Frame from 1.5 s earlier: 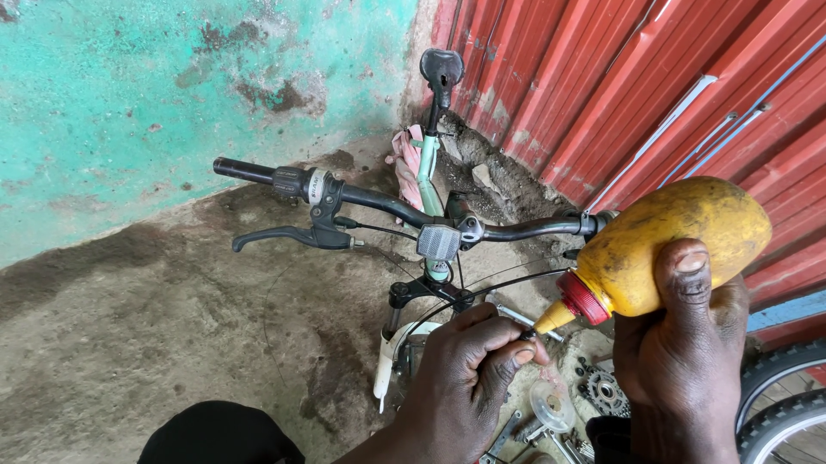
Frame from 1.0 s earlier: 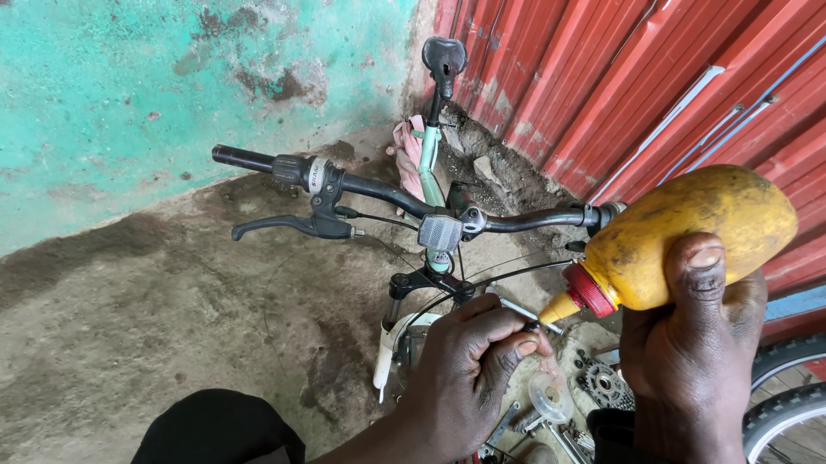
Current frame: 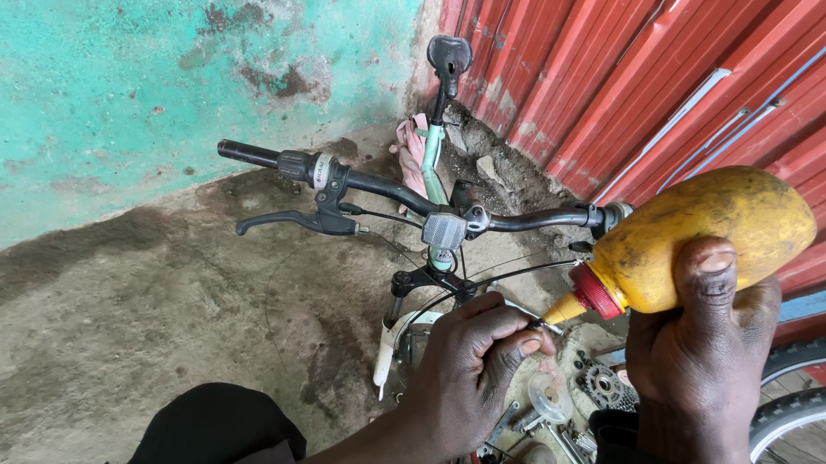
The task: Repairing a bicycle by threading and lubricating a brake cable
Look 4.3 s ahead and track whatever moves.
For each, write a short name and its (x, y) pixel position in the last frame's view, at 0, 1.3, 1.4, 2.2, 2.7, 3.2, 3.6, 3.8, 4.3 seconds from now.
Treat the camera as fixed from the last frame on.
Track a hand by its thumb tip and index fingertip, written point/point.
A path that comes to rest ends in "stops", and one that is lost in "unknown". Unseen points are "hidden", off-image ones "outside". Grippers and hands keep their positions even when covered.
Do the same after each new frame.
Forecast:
yellow oil bottle with red cap: (690, 242) (693, 241) (693, 241) (695, 239) (747, 241) (693, 335) (533, 343) (520, 344) (523, 354)
black brake cable housing: (534, 325) (536, 325) (536, 325) (535, 325) (515, 328) (382, 312) (331, 307) (335, 333) hidden
left hand: (536, 339)/(545, 356) (538, 340)/(547, 355) (537, 339)/(548, 356) (536, 339)/(544, 355) (518, 346)/(532, 373) (361, 336)/(368, 349) (328, 321)/(334, 334) (332, 340)/(326, 356) (359, 344)/(351, 359)
right hand: (721, 252)/(694, 229) (730, 249)/(693, 226) (731, 249)/(694, 225) (742, 252)/(703, 223) (800, 245)/(749, 205) (704, 338)/(691, 331) (514, 359)/(531, 359) (501, 364)/(515, 360) (523, 389)/(510, 402)

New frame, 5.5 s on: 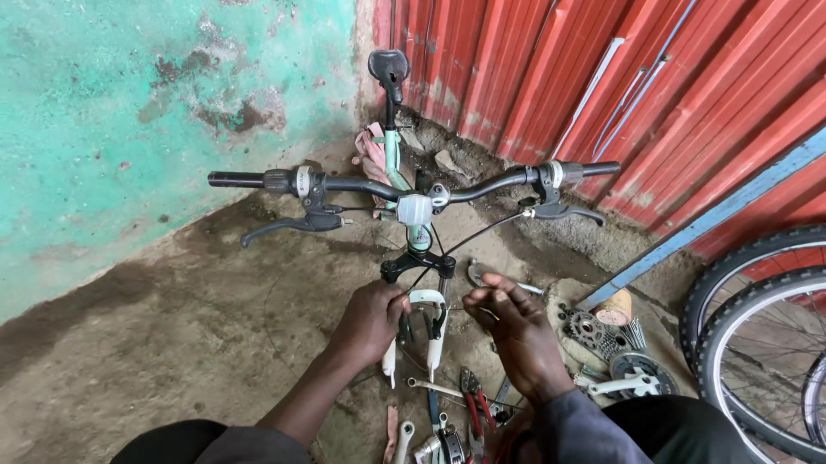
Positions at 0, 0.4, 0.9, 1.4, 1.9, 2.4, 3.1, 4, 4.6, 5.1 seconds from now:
black brake cable housing: (365, 375) hidden hidden hidden (444, 320) (412, 315) (350, 301) (446, 313) (444, 310) (460, 319)
thin steel inner brake cable: (381, 228) (381, 228) (381, 228) (403, 231) (415, 251) hidden hidden hidden hidden hidden
left hand: (399, 302)/(403, 315) (390, 292)/(398, 301) (383, 281)/(389, 292) (392, 288)/(398, 299) (445, 294)/(447, 311) (433, 262)/(438, 280) (383, 231)/(385, 242) (438, 312)/(433, 335) (442, 321)/(448, 339) unknown
right hand: (499, 294)/(485, 281) (468, 288)/(459, 285) (447, 300)/(441, 296) (464, 254)/(461, 254) (517, 276)/(492, 266) (448, 319)/(428, 327) (509, 301)/(508, 314) (499, 390)/(492, 386) (508, 345)/(518, 353) (489, 338)/(504, 332)

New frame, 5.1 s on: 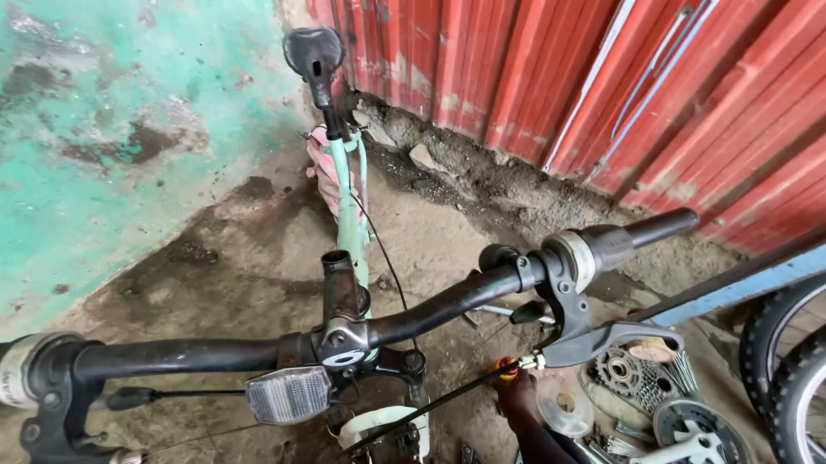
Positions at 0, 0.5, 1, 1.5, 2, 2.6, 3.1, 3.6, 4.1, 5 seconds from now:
yellow oil bottle with red cap: (507, 371) (590, 378) outside (770, 250) (654, 250) (601, 320) (502, 369) (487, 370) (470, 404) (477, 395)
black brake cable housing: (430, 446) (456, 442) (481, 418) (463, 384) (453, 371) hidden hidden (452, 368) (454, 369) (446, 376)
thin steel inner brake cable: hidden hidden hidden (326, 368) (339, 365) (336, 369) (344, 357) (355, 352) (360, 349) (352, 358)
right hand: (493, 383)/(512, 370) (579, 357)/(594, 358) outside outside/(738, 158) (711, 234)/(691, 187) (599, 303)/(660, 201) (534, 330)/(601, 224) (527, 330)/(608, 226) (518, 346)/(614, 241) (525, 334)/(614, 242)

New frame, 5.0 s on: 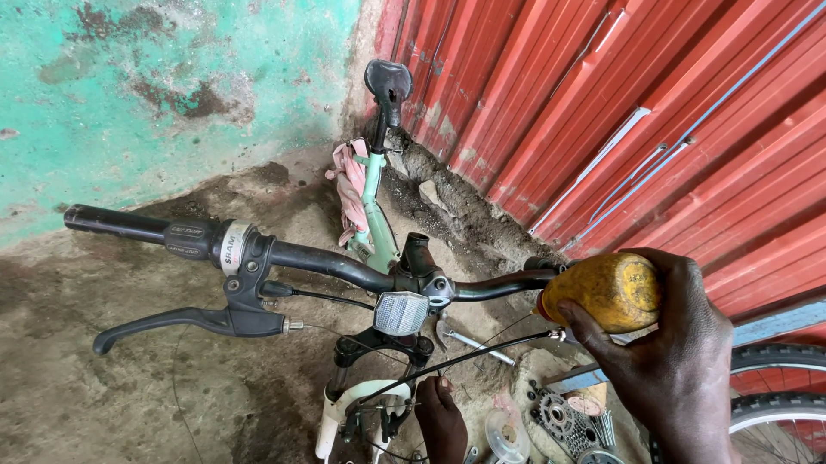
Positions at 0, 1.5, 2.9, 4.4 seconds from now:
yellow oil bottle with red cap: (601, 294) (609, 292) (481, 393) (467, 380)
black brake cable housing: (439, 376) (439, 377) hidden (428, 422)
thin steel inner brake cable: (361, 343) (360, 339) hidden (336, 317)
left hand: (443, 383)/(450, 388) (442, 385)/(449, 393) (436, 401)/(442, 412) (428, 423)/(437, 431)
right hand: (573, 311)/(641, 264) (584, 306)/(653, 262) (471, 399)/(487, 392) outside

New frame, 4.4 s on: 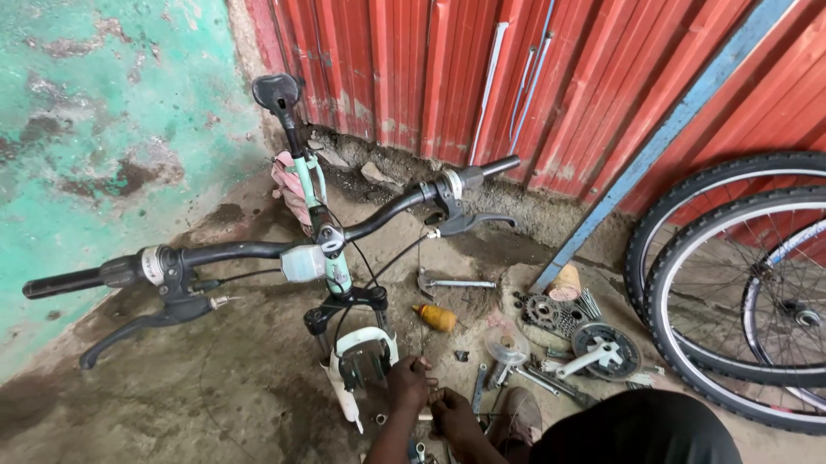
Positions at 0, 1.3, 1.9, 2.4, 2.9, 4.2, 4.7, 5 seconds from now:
yellow oil bottle with red cap: (436, 317) (436, 317) (429, 314) hidden hidden (452, 293) stops
black brake cable housing: (419, 361) hidden hidden hidden hidden hidden (220, 461) (247, 451)
right hand: (434, 395)/(431, 402) (577, 340)/(576, 338) (439, 326)/(445, 320) (441, 318)/(443, 317) (453, 326)/(450, 326) (450, 348)/(440, 348) (431, 358)/(423, 354) (447, 358)/(455, 361)

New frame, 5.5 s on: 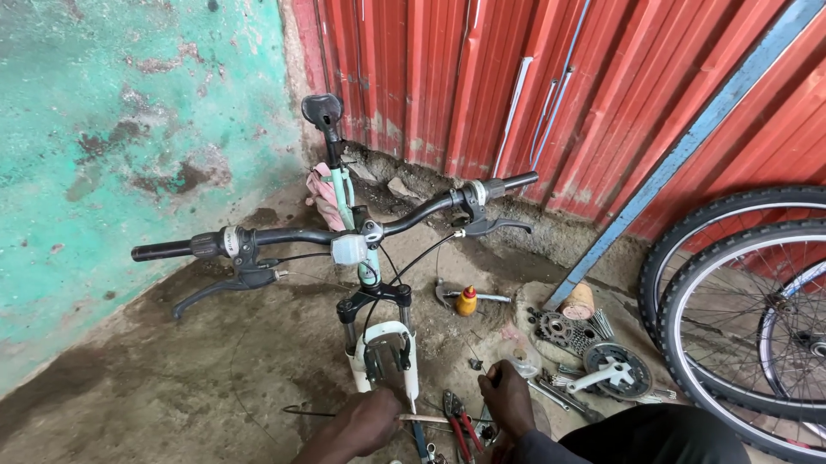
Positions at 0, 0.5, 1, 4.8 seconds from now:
black brake cable housing: (311, 412) (308, 418) (314, 418) (217, 458)
thin steel inner brake cable: (336, 290) (342, 287) (335, 287) (323, 262)
left hand: (394, 423)/(383, 434) (394, 420)/(382, 430) (400, 392)/(387, 405) (303, 460)/outside
right hand: (482, 379)/(490, 380) (481, 377)/(486, 375) (471, 362)/(476, 354) unknown

